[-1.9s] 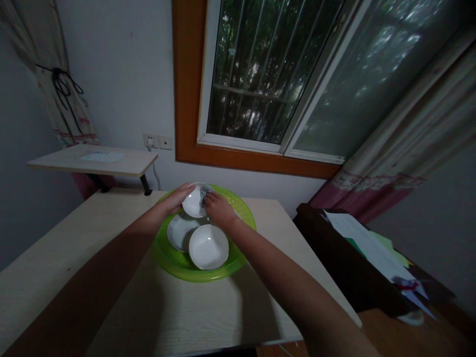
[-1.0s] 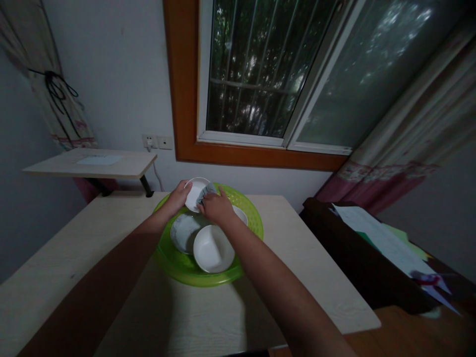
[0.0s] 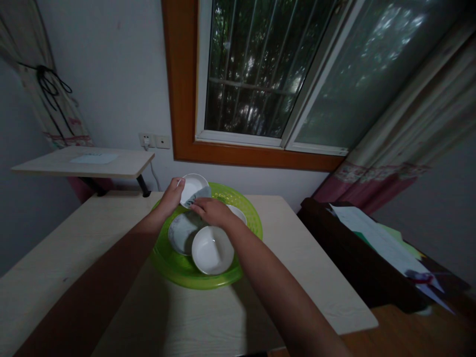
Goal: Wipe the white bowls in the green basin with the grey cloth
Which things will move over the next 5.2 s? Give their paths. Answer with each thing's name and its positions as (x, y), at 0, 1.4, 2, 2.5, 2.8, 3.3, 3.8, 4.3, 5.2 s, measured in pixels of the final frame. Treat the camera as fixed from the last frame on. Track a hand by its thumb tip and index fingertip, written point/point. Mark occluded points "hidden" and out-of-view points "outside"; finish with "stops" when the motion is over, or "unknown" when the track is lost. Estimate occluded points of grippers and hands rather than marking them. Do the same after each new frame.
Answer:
right hand: (191, 207)/(191, 206) (194, 208)/(194, 199) (194, 209)/(189, 203) (186, 216)/(187, 204) (199, 209)/(197, 198) (192, 212)/(189, 201) (188, 211)/(193, 203) (183, 216)/(189, 209) (187, 215)/(195, 201)

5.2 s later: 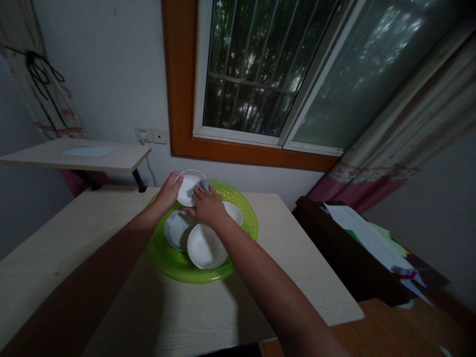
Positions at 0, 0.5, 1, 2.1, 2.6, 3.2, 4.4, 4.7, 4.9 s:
grey cloth: (200, 187) (200, 187) (203, 189) (198, 183) (187, 197) (197, 190) (198, 195) (202, 190) (201, 189)
left hand: (182, 175)/(185, 176) (184, 176)/(188, 174) (184, 175)/(187, 173) (178, 171)/(180, 172) (179, 173)/(179, 177) (180, 173)/(181, 177) (186, 178)/(184, 174) (187, 186)/(181, 174) (184, 179)/(182, 174)
right hand: (184, 210)/(192, 197) (179, 213)/(182, 192) (194, 203)/(195, 198) (198, 194)/(192, 187) (190, 205)/(183, 199) (196, 200)/(192, 197) (195, 202)/(190, 199) (196, 202)/(195, 201) (194, 203)/(194, 203)

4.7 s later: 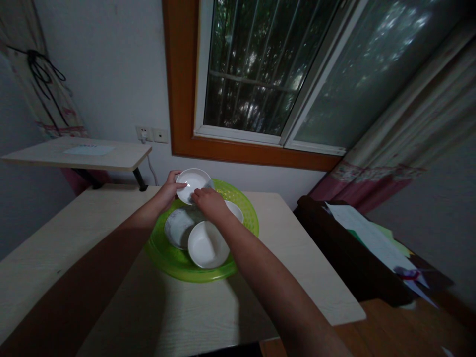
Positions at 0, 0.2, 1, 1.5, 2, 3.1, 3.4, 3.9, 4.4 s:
grey cloth: (202, 189) (202, 187) (186, 205) (215, 186) (205, 180) (210, 202) (212, 207) (209, 191) (188, 192)
left hand: (188, 185)/(182, 173) (184, 178)/(183, 173) (180, 173)/(180, 170) (177, 172)/(176, 170) (187, 180)/(189, 176) (191, 183)/(192, 181) (189, 177)/(191, 180) (186, 178)/(187, 183) unknown
right hand: (196, 201)/(195, 200) (195, 202)/(194, 202) (193, 206)/(178, 199) (221, 181)/(218, 173) (199, 191)/(204, 175) unknown

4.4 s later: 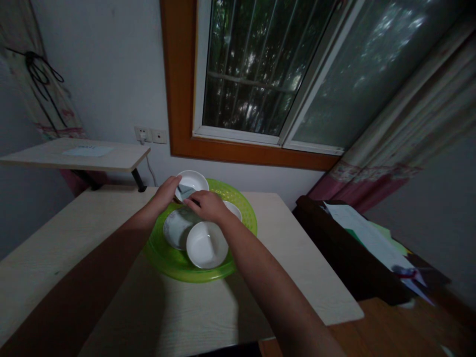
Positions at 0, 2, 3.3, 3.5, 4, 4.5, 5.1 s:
small white bowl: hidden (195, 191) (194, 190) (192, 190) (193, 188) (195, 192) (188, 185)
grey cloth: (187, 192) (197, 186) (193, 189) (193, 193) (186, 197) (191, 193) (184, 200)
right hand: (184, 202)/(187, 204) (175, 219)/(181, 193) (180, 210)/(193, 187) (182, 209)/(195, 200) (181, 218)/(180, 200) (186, 212)/(190, 187) (190, 208)/(186, 203)

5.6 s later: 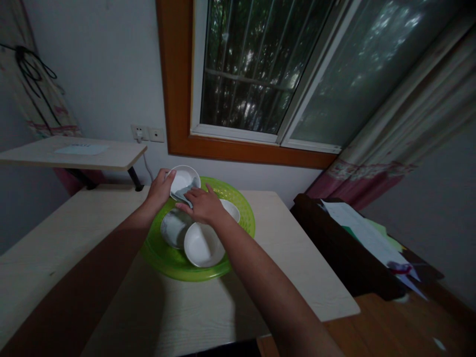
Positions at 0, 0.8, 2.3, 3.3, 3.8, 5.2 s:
grey cloth: (185, 194) (184, 200) (186, 194) (177, 208) (182, 200) (192, 187)
right hand: (176, 207)/(184, 198) (185, 195)/(178, 197) (184, 201)/(183, 196) (178, 213)/(176, 197) (180, 202)/(186, 195) (192, 200)/(191, 200)

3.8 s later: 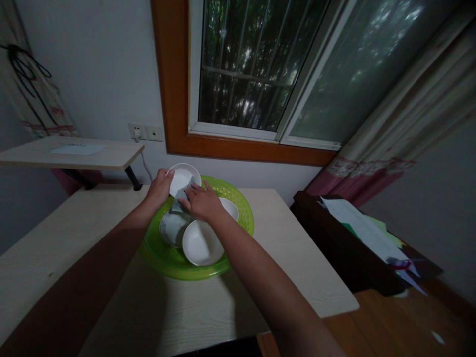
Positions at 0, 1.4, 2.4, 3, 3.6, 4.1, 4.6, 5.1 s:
small white bowl: (183, 181) hidden (186, 184) (186, 182) (184, 182) (174, 186) (174, 193) (175, 188)
grey cloth: (181, 199) (190, 186) (190, 193) (182, 195) (182, 193) (188, 186) (186, 189) (189, 192)
right hand: (179, 201)/(185, 194) (191, 199)/(190, 199) (192, 198)/(191, 186) (184, 203)/(179, 199) (184, 201)/(179, 199) (193, 199)/(191, 201) (193, 204)/(188, 205) (190, 203)/(189, 203)

